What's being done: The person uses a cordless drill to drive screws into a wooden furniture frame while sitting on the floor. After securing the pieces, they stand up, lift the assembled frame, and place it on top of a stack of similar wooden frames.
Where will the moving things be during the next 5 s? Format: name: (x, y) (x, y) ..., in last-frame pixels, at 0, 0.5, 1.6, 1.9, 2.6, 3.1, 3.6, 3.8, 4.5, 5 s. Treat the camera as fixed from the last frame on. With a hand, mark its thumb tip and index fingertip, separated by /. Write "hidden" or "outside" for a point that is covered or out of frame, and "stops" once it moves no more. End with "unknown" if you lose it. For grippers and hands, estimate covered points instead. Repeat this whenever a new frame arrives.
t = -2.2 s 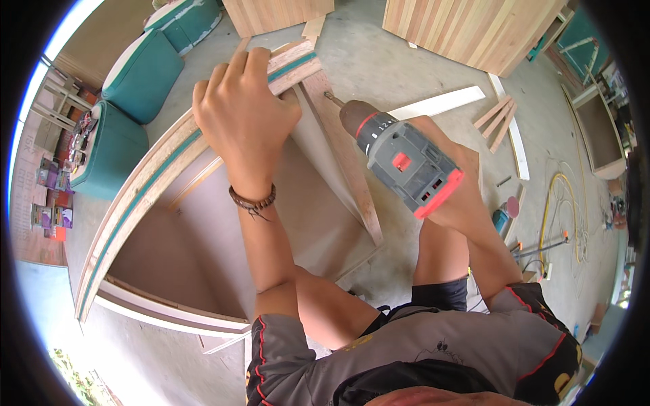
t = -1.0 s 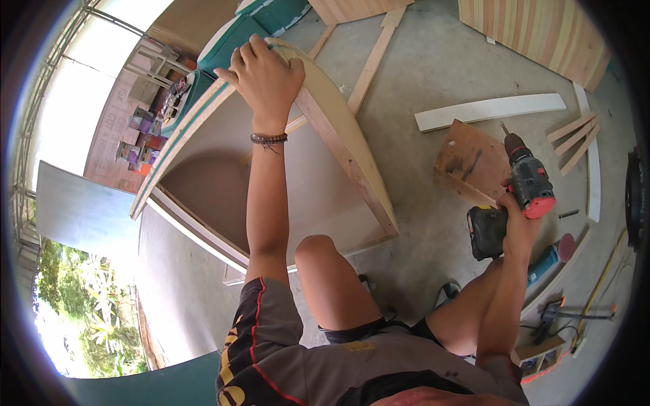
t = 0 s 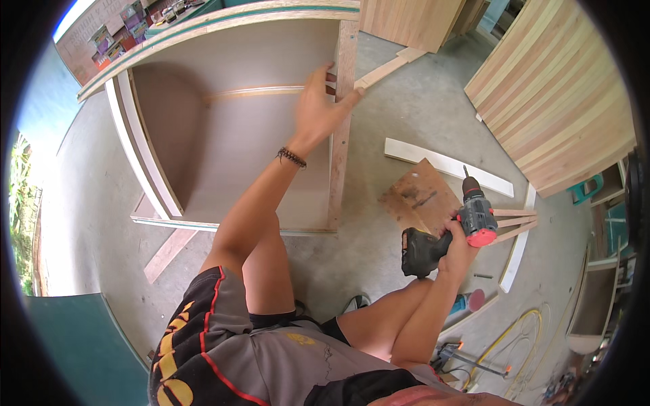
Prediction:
grey and red cordless drill: (465, 225) (462, 225) (454, 216) (458, 216) (448, 241) (452, 226) (451, 220) (458, 218) stops
left hand: (356, 94)/(334, 72) (354, 114)/(330, 78) (340, 85)/(339, 63) (328, 135)/(332, 117) (318, 213)/(328, 201) (321, 184)/(334, 182) (326, 156)/(336, 154) (330, 159)/(340, 157) (331, 160)/(338, 158) (330, 185)/(335, 182)
right hand: (451, 221)/(461, 212) (445, 222)/(459, 209) (435, 219)/(448, 207) (440, 217)/(450, 209) (450, 218)/(478, 202) (442, 217)/(469, 206) (434, 219)/(445, 208) (441, 217)/(455, 206) stops

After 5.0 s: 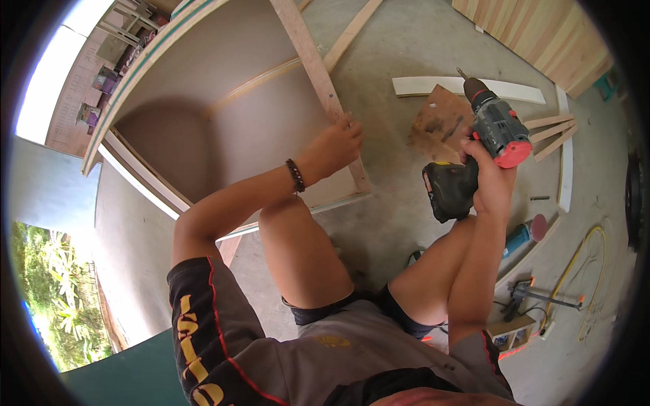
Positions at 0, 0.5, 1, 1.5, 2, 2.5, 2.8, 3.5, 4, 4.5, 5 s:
grey and red cordless drill: (489, 140) (476, 154) (464, 141) (457, 145) (451, 147) (455, 155) (453, 151) (454, 152) (445, 149) (445, 151) (532, 204)
left hand: (343, 147)/(348, 142) (355, 161)/(351, 162) (374, 176)/(367, 167) outside/(432, 387) outside (175, 149)/(141, 156) (162, 165)/(129, 178) (129, 150)/(113, 157) (108, 138)/(101, 149) (129, 157)/(126, 174) (137, 166)/(132, 175)
right hand: (465, 141)/(477, 126) (470, 140)/(479, 127) (469, 138)/(477, 125) (469, 142)/(473, 130) (471, 139)/(476, 126) (470, 139)/(477, 125) (466, 138)/(474, 125) (462, 140)/(471, 125) (465, 135)/(473, 121) (474, 128)/(483, 115) (548, 194)/(554, 186)

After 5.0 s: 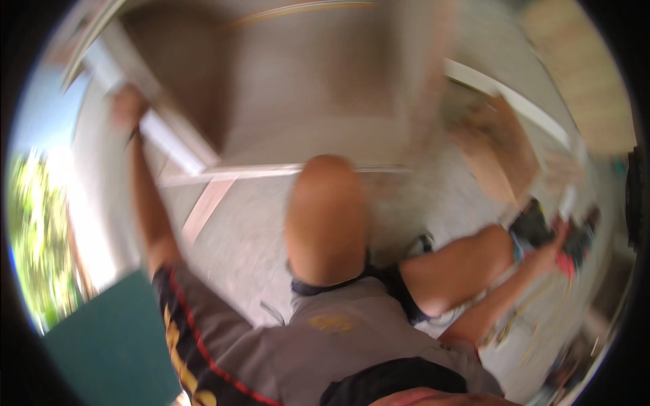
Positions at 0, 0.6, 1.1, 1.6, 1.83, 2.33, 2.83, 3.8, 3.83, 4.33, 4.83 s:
grey and red cordless drill: (567, 242) (526, 256) (519, 242) (514, 237) stops
left hand: (140, 74)/(131, 84) (137, 90)/(128, 105) (160, 66)/(142, 64) (354, 67)/(344, 50) (222, 73)/(214, 66) (157, 110)/(146, 87) (196, 158)/(188, 138) (237, 178)/(224, 161) (241, 177)/(228, 160) (233, 180)/(222, 158) (217, 156)/(207, 166)
right hand: (564, 233)/(569, 229) (505, 240)/(511, 242) (500, 227)/(514, 236) (490, 239)/(496, 241) (528, 261)/(534, 265) (559, 226)/(563, 219) (565, 225)/(567, 216) (556, 235)/(560, 221) (555, 236)/(559, 222) (511, 248)/(520, 232) (487, 225)/(491, 215)

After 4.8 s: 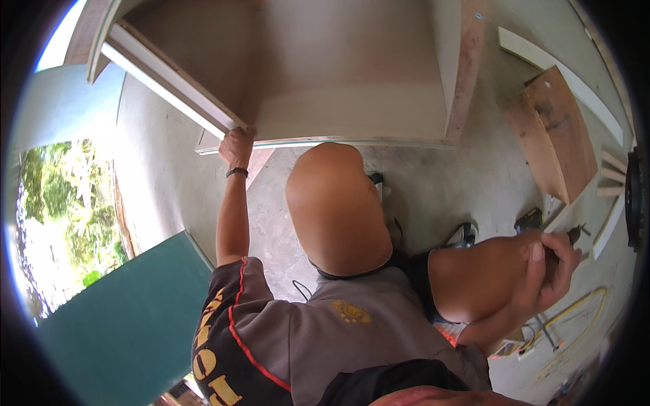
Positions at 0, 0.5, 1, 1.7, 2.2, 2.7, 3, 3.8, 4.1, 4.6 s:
left hand: (252, 127)/(243, 137) (252, 115)/(245, 129) (406, 121)/(410, 104) (426, 149)/(450, 130) (433, 142)/(454, 120) (434, 153)/(455, 137) (433, 142)/(452, 124) (459, 60)/(469, 21) (461, 46)/(465, 5) outside
right hand: (538, 246)/(545, 235) (525, 241)/(532, 237) (485, 242)/(494, 225) (481, 311)/(494, 290) (473, 324)/(487, 309) (460, 335)/(472, 321) (459, 331)/(469, 318) (468, 304)/(482, 284) (484, 263)/(490, 246) (508, 171)/(511, 162)

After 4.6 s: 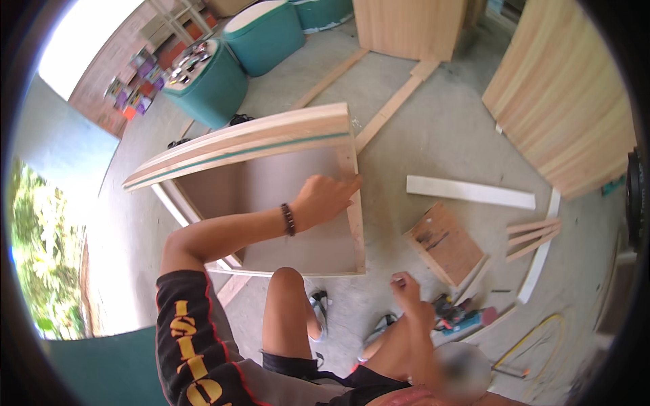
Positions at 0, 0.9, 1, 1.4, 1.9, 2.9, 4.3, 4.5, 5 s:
left hand: (350, 206)/(354, 181) outside outside (155, 388)/(163, 390) (153, 361)/(161, 362) (113, 169)/(116, 173) (164, 126)/(168, 127) (157, 134)/(162, 135) (146, 143)/(152, 144)
right hand: (392, 282)/(394, 277) (480, 351)/(478, 358) (439, 344)/(438, 351) (160, 309)/(166, 301) (186, 296)/(193, 300) (117, 197)/(122, 200) (146, 183)/(152, 193) (139, 186)/(145, 194) (142, 185)/(148, 204)

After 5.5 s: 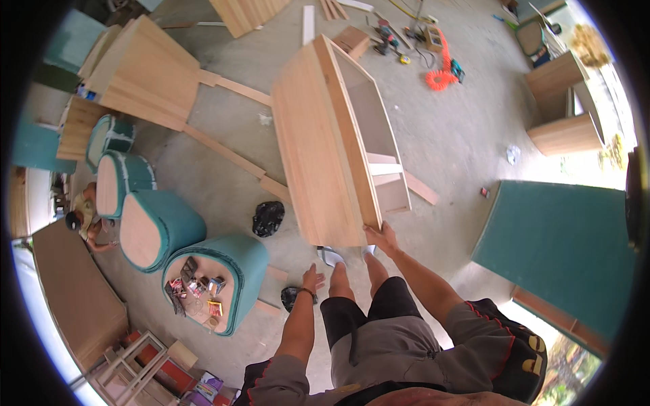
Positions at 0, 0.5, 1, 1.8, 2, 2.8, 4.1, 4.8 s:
wooden cabinet frame with green-striped edge: (335, 145) (338, 144) (341, 147) (347, 161) (350, 167) (361, 166) (351, 141) (346, 118)
left hand: (314, 262)/(316, 269) (317, 232)/(327, 227) (309, 232)/(325, 223) (313, 254)/(327, 247) (311, 261)/(325, 255) (299, 241)/(319, 232) (298, 61)/(323, 57) (303, 37)/(278, 18)
right hand: (365, 230)/(378, 227) (362, 226)/(370, 221) (365, 226)/(369, 221) (376, 252)/(377, 247) (377, 262)/(377, 255) (392, 226)/(401, 201) outside/(376, 11) outside

